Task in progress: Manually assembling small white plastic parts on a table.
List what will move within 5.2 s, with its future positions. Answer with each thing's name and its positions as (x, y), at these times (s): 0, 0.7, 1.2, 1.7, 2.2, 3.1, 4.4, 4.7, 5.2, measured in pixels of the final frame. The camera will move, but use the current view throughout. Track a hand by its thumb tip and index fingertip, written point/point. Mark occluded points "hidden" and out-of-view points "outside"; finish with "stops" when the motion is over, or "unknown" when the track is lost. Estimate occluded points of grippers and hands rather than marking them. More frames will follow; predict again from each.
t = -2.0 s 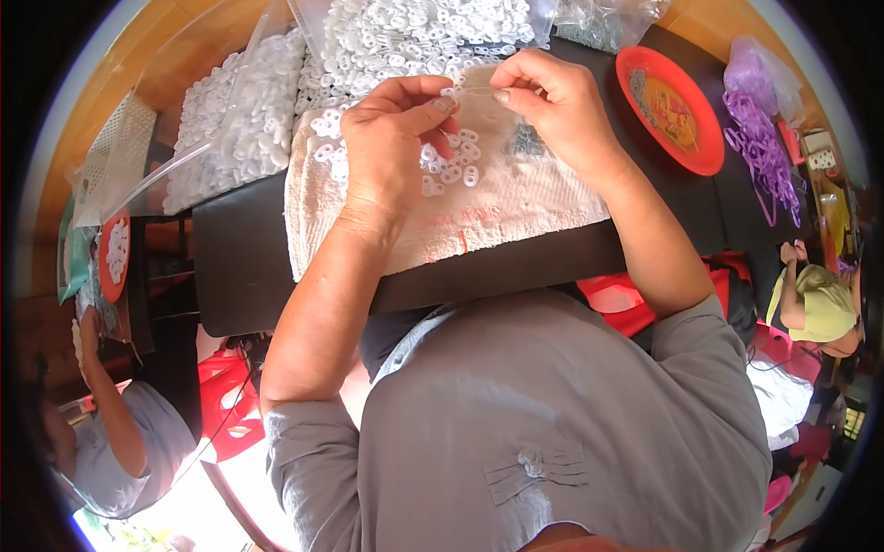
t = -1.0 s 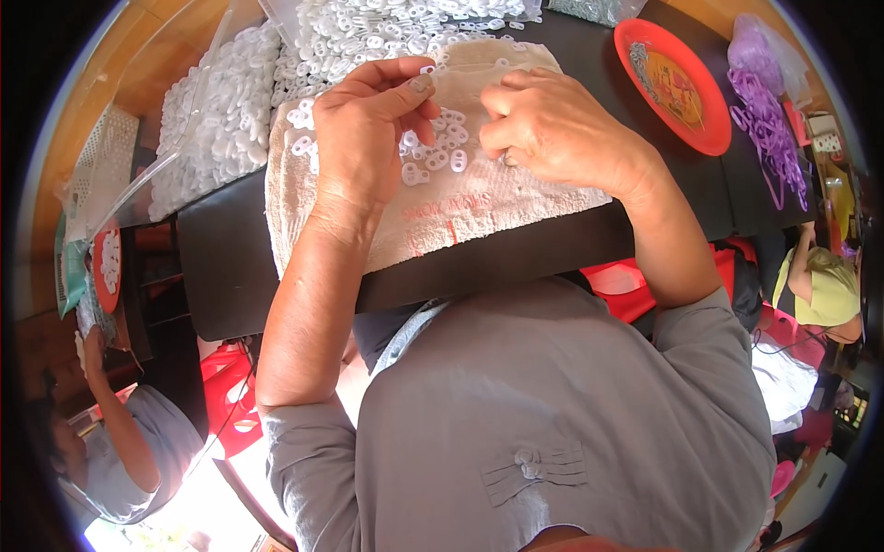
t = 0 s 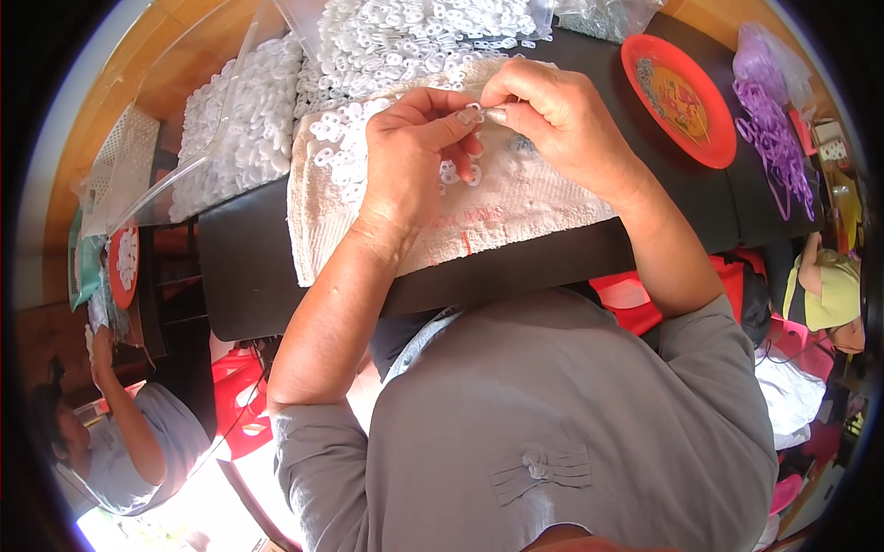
small metal spring ring: (482, 108) (481, 102) hidden hidden hidden hidden hidden (468, 99) (466, 93)
right hand: (504, 106)/(501, 100) (500, 104)/(492, 92) (503, 107)/(492, 95) (499, 102)/(478, 97) (491, 103)/(476, 98) (481, 101)/(470, 86) (483, 96)/(470, 86) stops

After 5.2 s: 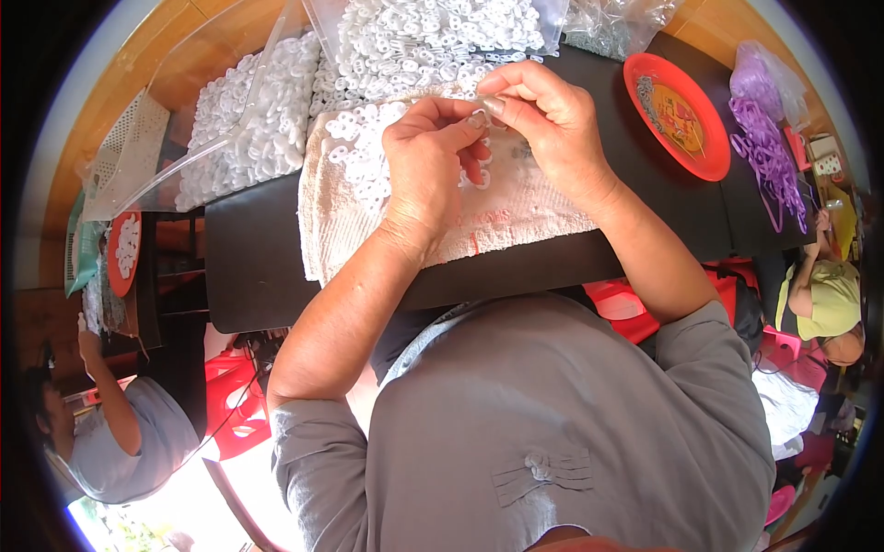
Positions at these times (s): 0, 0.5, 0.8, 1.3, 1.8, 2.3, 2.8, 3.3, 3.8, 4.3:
small white plastic clip half: (482, 117) (480, 118) (481, 116) (482, 118) (481, 119) (461, 105) (462, 103) (466, 107) (478, 113) (474, 111)
left hand: (477, 118)/(475, 114) (478, 118)/(474, 115) (479, 117)/(474, 114) (478, 118)/(474, 116) (477, 119)/(474, 116) (456, 107)/(455, 105) (453, 107)/(456, 103) (463, 111)/(462, 107) (472, 115)/(471, 108) (471, 114)/(471, 108)
right hand: (493, 101)/(489, 92) (493, 107)/(481, 99) (495, 102)/(489, 91) (495, 99)/(487, 93) (496, 102)/(486, 94) (517, 111)/(504, 98) (539, 177)/(525, 174) (535, 183)/(530, 182) (504, 115)/(499, 113) (506, 108)/(489, 98)

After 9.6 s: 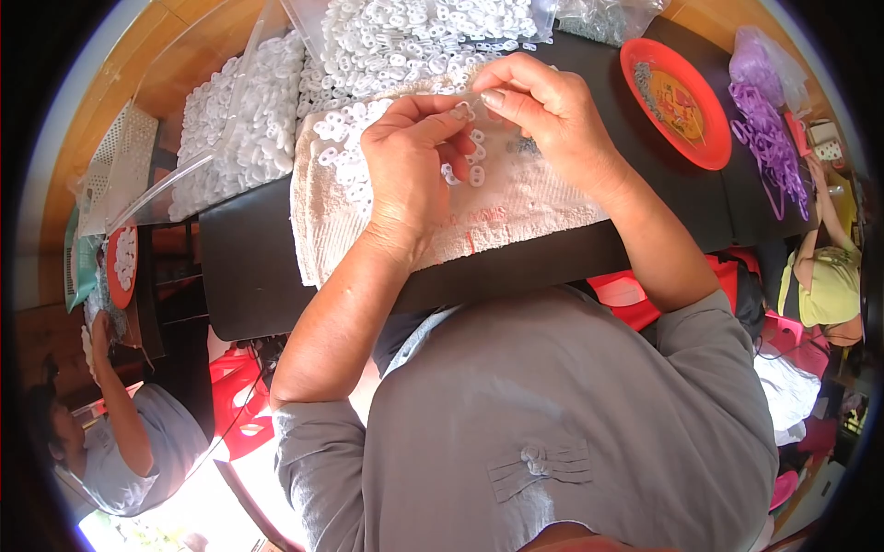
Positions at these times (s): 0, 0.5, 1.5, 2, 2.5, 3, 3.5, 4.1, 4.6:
small white plastic clip half: (466, 109) (469, 111) (472, 114) (464, 113) (463, 109) (468, 110) (466, 111) (432, 86) (467, 104)
small white plastic clip half: (477, 175) (477, 175) (477, 175) (477, 175) (477, 175) (477, 175) (477, 175) (488, 133) (499, 94)
left hand: (455, 111)/(458, 105) (459, 111)/(460, 106) (467, 112)/(465, 114) (460, 111)/(459, 115) (457, 105)/(455, 110) (466, 108)/(466, 113) (460, 109)/(461, 113) (422, 87)/(425, 91) (459, 102)/(459, 105)
right hand: (492, 97)/(484, 90) (494, 104)/(492, 97) (492, 108)/(492, 105) (481, 109)/(475, 114) (491, 93)/(492, 94) (493, 105)/(491, 100) (481, 104)/(481, 112) (477, 179)/(486, 174) (506, 93)/(507, 96)

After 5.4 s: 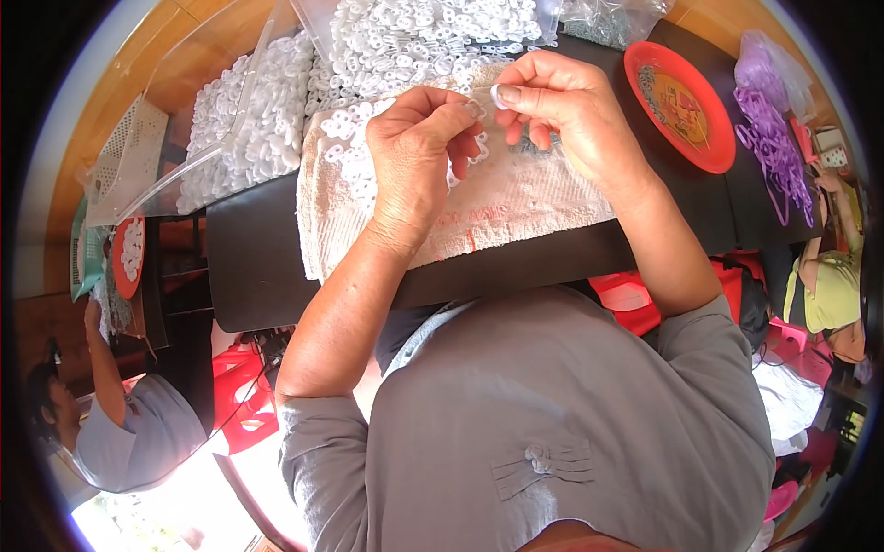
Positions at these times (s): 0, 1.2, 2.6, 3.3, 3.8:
small white plastic clip half: (475, 108) (496, 125) (494, 122) hidden hidden
small white plastic clip half: (499, 97) (496, 116) (496, 117) hidden hidden
left hand: (465, 105)/(467, 109) (514, 138)/(495, 108) (509, 133)/(490, 116) (293, 69)/(297, 37) (490, 141)/(483, 90)
right hand: (504, 94)/(500, 98) (508, 108)/(512, 128) (505, 97)/(506, 126) (506, 101)/(506, 121) (496, 109)/(492, 121)

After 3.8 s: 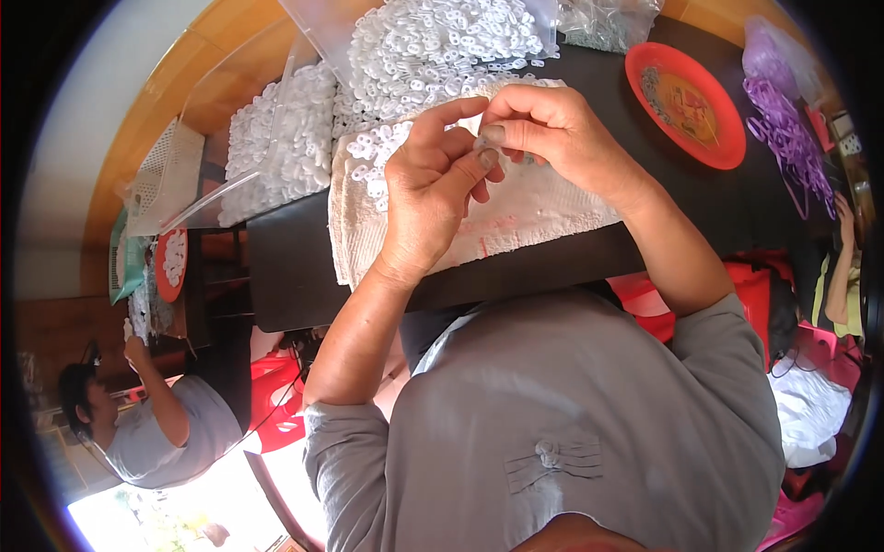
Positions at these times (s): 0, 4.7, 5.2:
right hand: (492, 127)/(492, 138) (675, 254)/(674, 247) (545, 156)/(545, 146)

